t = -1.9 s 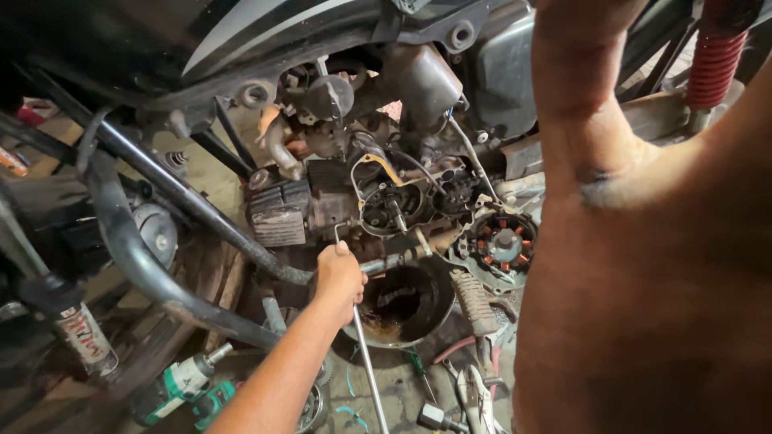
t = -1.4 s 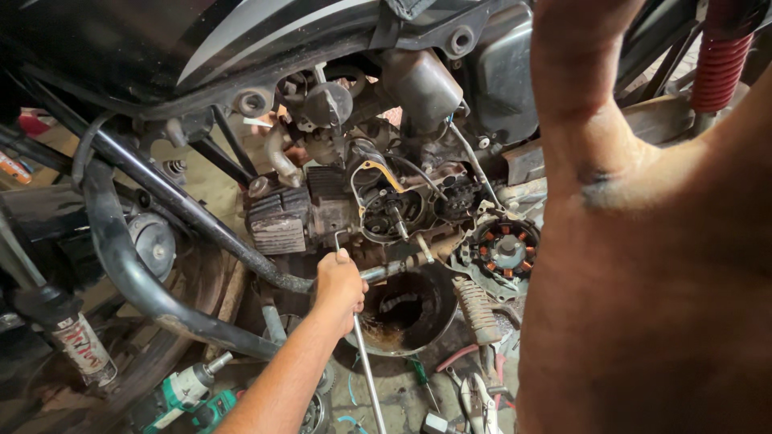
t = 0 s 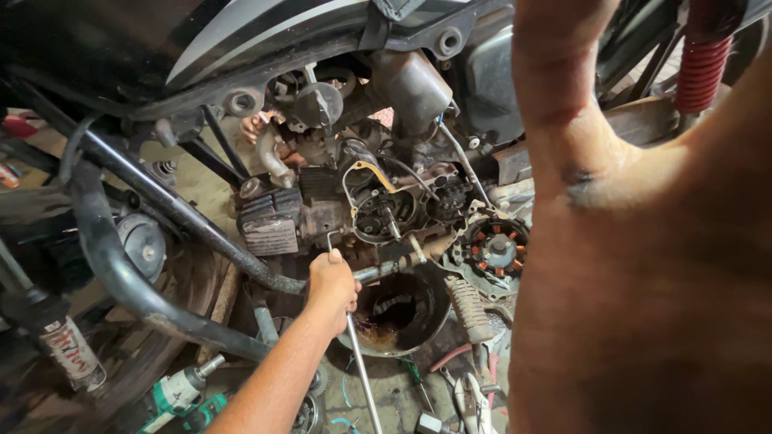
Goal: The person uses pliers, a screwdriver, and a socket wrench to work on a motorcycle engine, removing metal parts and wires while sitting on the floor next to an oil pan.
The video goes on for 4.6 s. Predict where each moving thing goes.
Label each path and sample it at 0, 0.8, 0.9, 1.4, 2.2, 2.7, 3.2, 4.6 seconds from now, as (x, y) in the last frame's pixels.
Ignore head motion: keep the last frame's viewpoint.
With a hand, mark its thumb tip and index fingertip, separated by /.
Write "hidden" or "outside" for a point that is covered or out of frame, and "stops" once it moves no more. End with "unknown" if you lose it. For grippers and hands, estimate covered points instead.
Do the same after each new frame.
long T-handle socket wrench: (358, 350) (354, 351) (353, 350) (358, 362) (353, 356) (353, 355) (353, 351) (401, 222)
left hand: (336, 249)/(345, 266) (333, 249)/(342, 266) (334, 248)/(343, 265) (330, 251)/(340, 267) (326, 250)/(332, 259) (321, 249)/(335, 260) (322, 247)/(332, 258) (308, 232)/(300, 234)
right hand: (478, 113)/(520, 63) (504, 121)/(556, 52) (507, 122)/(561, 48) (505, 286)/(553, 117) outside/(345, 420) (350, 433)/(356, 404) (357, 423)/(361, 393) (442, 140)/(484, 185)

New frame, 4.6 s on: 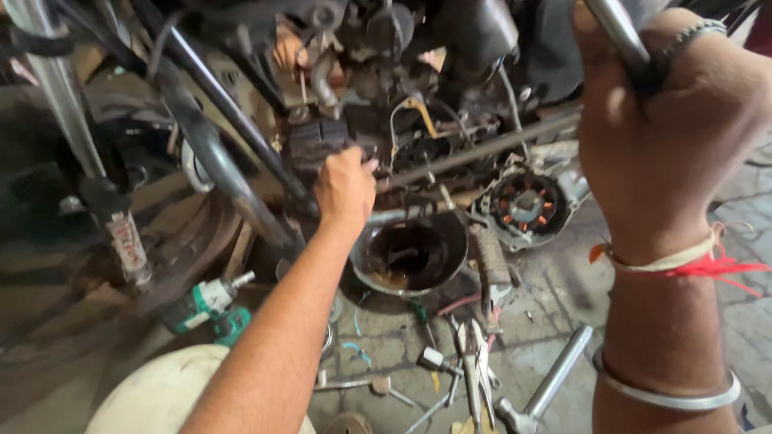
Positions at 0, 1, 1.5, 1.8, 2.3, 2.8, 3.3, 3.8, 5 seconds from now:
long T-handle socket wrench: (495, 146) (421, 403) (418, 388) stops
left hand: (372, 163)/(363, 165) (372, 154)/(362, 156) (381, 163)/(373, 165) (382, 203)/(378, 207) (376, 177)/(371, 179) (371, 177)/(364, 179) (373, 184)/(365, 179) (359, 169)/(370, 178) (380, 187)/(381, 192)
right hand: (583, 50)/(610, 102) (401, 385)/(409, 365) (383, 215)/(380, 226) (386, 204)/(378, 215) (373, 186)/(367, 187) (368, 188)/(364, 186) (368, 193)/(365, 187) (377, 162)/(375, 172) (373, 140)/(375, 141)

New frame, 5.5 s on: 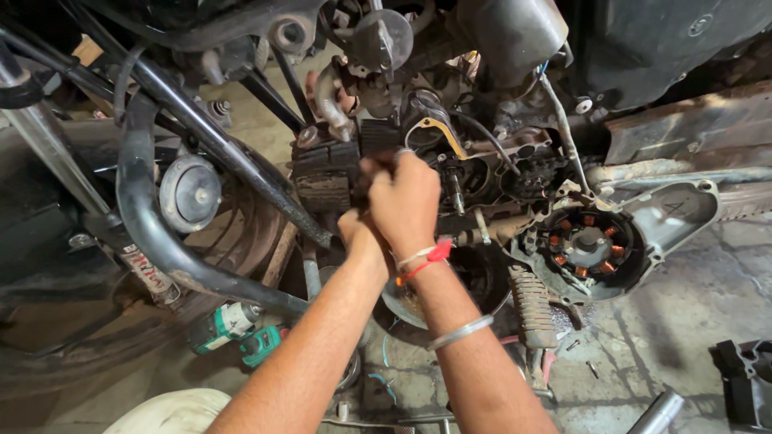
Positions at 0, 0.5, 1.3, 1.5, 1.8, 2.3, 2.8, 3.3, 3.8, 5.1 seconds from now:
small L-shaped hex key: hidden (457, 154) (454, 178) (448, 180) (446, 186) stops
left hand: (396, 188)/(398, 196) (397, 194)/(401, 203) (395, 192)/(401, 203) (394, 192)/(400, 205) (395, 194)/(400, 211) stops
right hand: (377, 160)/(375, 158) (501, 118)/(498, 122) (488, 141)/(486, 143) (480, 145)/(477, 148) (474, 151)/(471, 153) (470, 153)/(468, 155) stops

